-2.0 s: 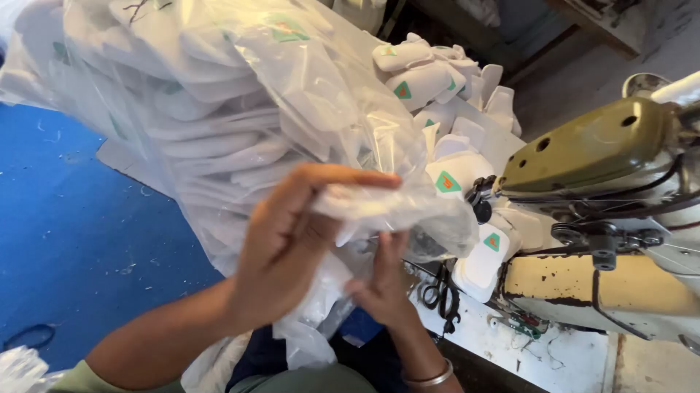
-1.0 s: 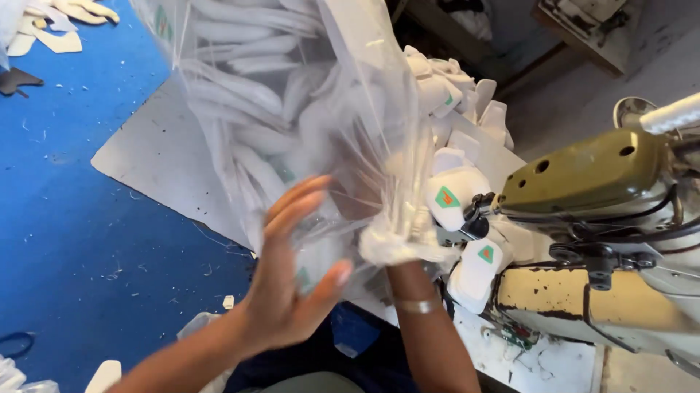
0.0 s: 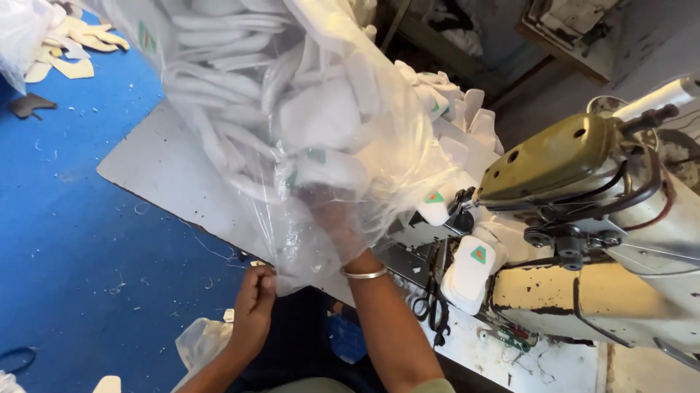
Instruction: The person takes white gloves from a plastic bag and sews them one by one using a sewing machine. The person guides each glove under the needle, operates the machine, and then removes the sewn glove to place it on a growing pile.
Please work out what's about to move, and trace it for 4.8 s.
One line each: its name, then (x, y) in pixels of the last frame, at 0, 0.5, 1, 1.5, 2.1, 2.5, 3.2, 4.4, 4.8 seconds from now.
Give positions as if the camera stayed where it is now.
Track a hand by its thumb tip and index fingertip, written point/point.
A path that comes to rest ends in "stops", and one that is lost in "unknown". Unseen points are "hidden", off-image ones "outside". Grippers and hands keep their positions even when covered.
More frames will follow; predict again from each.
clear plastic bag of white pieces: (290, 120) (295, 111) (279, 96) (278, 110) (263, 119) (258, 117) (257, 107) (261, 90) (270, 130)
white padded piece with green logo: hidden hidden hidden (294, 183) (294, 183) (294, 183) (294, 183) (294, 183) (365, 188)
left hand: (272, 279)/(275, 277) (331, 230)/(326, 206) (363, 188)/(320, 126) (189, 86)/(207, 71) (256, 90)/(244, 77) (228, 48)/(229, 49) (216, 42)/(227, 35) (233, 188)/(244, 182) (267, 245)/(251, 232)
right hand: (290, 180)/(312, 148) (369, 223)/(378, 209) (357, 145)/(401, 92) (361, 124)/(384, 88) (385, 80)/(378, 85) (342, 95)/(347, 90) (344, 64)/(340, 82) (381, 150)/(367, 151) (350, 194)/(387, 180)

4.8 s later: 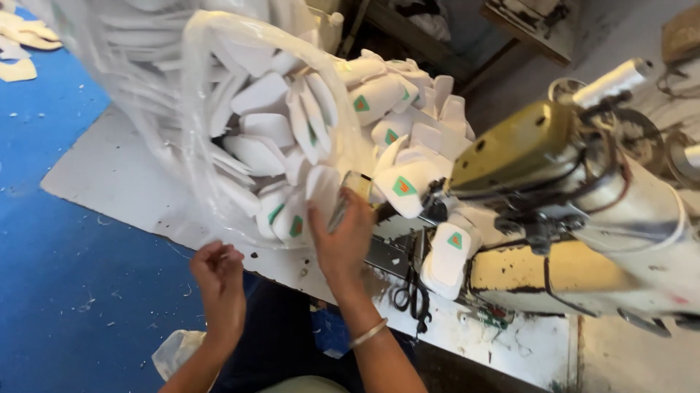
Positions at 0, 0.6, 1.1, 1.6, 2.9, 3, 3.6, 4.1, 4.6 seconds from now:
white padded piece with green logo: (322, 194) (393, 345) (438, 328) (435, 222) (428, 172) (419, 171) (396, 201) (405, 188) (404, 192)
left hand: (236, 258)/(219, 246) (366, 346)/(381, 329) (431, 363)/(443, 328) (444, 262)/(444, 214) (438, 194)/(446, 165) (436, 196)/(438, 160) (407, 225)/(407, 207) (429, 205)/(426, 186) (341, 222)/(322, 186)
right hand: (317, 199)/(353, 182) (412, 321)/(391, 314) (445, 339)/(435, 323) (446, 236)/(448, 229) (446, 205)/(457, 221) (447, 205)/(457, 221) (449, 206)/(454, 220) (515, 253)/(542, 258) (586, 298)/(610, 312)

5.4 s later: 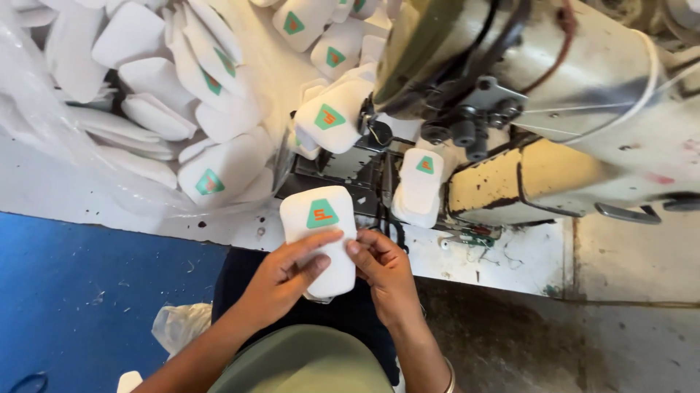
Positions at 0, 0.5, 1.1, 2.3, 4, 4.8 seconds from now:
white padded piece with green logo: (320, 240) (339, 193) (341, 109) (330, 82) (336, 110) (336, 110)
white padded piece with green logo: (224, 169) (224, 169) (224, 169) (224, 169) (223, 164) (318, 228)
left hand: (325, 264)/(340, 242) (366, 243)/(364, 191) (357, 140)/(355, 94) (356, 110)/(357, 68) (218, 161)/(189, 122) (315, 236)/(326, 211)
right hand: (356, 246)/(351, 238) (376, 200)/(371, 190) (532, 148)/(557, 158) (368, 111)/(382, 128) unknown

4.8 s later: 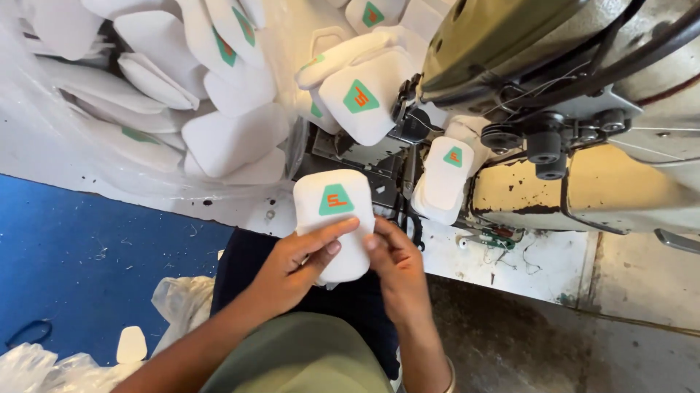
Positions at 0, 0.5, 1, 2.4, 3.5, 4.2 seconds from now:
white padded piece with green logo: (335, 224) (356, 154) (364, 111) (345, 128) (367, 103) (367, 103)
white padded piece with green logo: (232, 140) (232, 140) (232, 140) (232, 140) (245, 137) (326, 255)
left hand: (338, 252)/(353, 225) (405, 190)/(385, 133) (392, 146)/(395, 90) (370, 144)/(363, 118) (219, 144)/(193, 99) (290, 265)/(303, 236)
right hand: (366, 240)/(364, 217) (402, 148)/(418, 146) (603, 194)/(628, 209) (415, 115)/(426, 140) (562, 204)/(584, 208) (352, 260)/(344, 241)

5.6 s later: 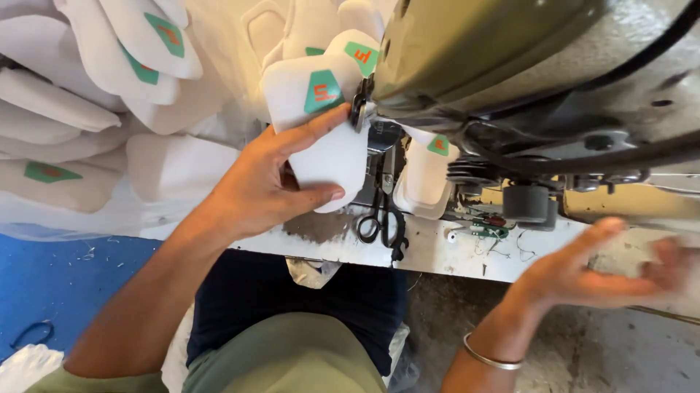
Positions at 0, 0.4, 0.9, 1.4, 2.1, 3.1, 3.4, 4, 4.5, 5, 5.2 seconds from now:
white padded piece with green logo: (317, 131) (332, 94) (297, 107) (304, 136) (316, 124) (308, 125) (308, 125) (308, 125) hidden hidden hidden
white padded piece with green logo: (180, 166) (180, 166) (180, 166) (180, 166) (180, 166) (306, 245) (333, 224) (317, 146) (328, 131) (328, 95) (288, 120)
left hand: (337, 192)/(346, 105) (330, 157)/(361, 73) (306, 135)/(285, 93) (327, 190)/(319, 154) (276, 181)/(270, 144) (267, 293)/(276, 264) (339, 287)/(345, 249) (340, 202)/(339, 124) (329, 186)/(353, 98) (329, 151)/(349, 64) (329, 176)/(304, 110)
right hand: (607, 220)/(637, 240) (361, 153)/(381, 169) (366, 146)/(392, 167) (357, 149)/(383, 170) (633, 266)/(653, 282) (311, 293)/(318, 254) (366, 246)/(369, 226) (548, 228)/(612, 234) (503, 224)/(525, 223) (364, 156)/(384, 180) (359, 161)/(386, 179)

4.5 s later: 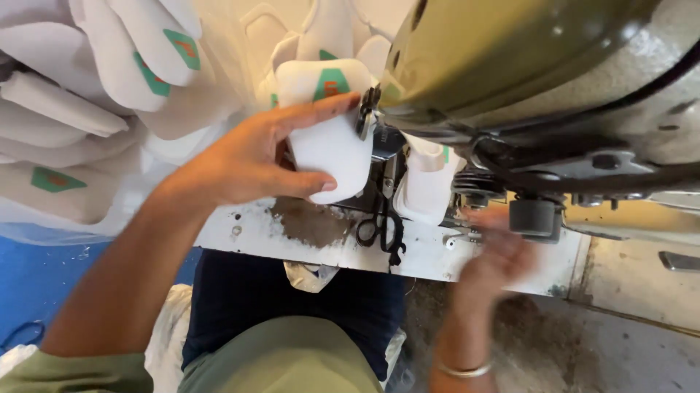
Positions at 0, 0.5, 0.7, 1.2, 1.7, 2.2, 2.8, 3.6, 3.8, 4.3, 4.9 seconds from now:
white padded piece with green logo: (326, 129) (325, 92) (285, 118) (306, 149) (308, 99) (327, 107) (327, 107) (327, 107) (327, 107) (327, 107) hidden
white padded piece with green logo: (164, 38) (164, 38) (164, 38) (164, 38) (164, 38) (137, 62) (251, 268) (325, 174) (324, 148) (315, 139) (339, 92)
left hand: (327, 184)/(352, 94) (327, 148)/(347, 60) (327, 173)/(301, 106) (328, 206)/(321, 171) (320, 151)/(316, 106) (167, 107)/(3, 70) (196, 312)/(138, 236) (366, 238)/(345, 168) (351, 204)/(338, 128) (330, 201)/(337, 123) (332, 147)/(364, 80)
right hand: (502, 221)/(524, 220) (363, 153)/(382, 177) (357, 158)/(384, 177) (357, 158)/(387, 173) (583, 221)/(622, 247) (619, 250)/(646, 261) (274, 319)/(279, 273) (373, 178)/(396, 178) (429, 175)/(455, 178) (623, 221)/(646, 232) (366, 149)/(389, 173)

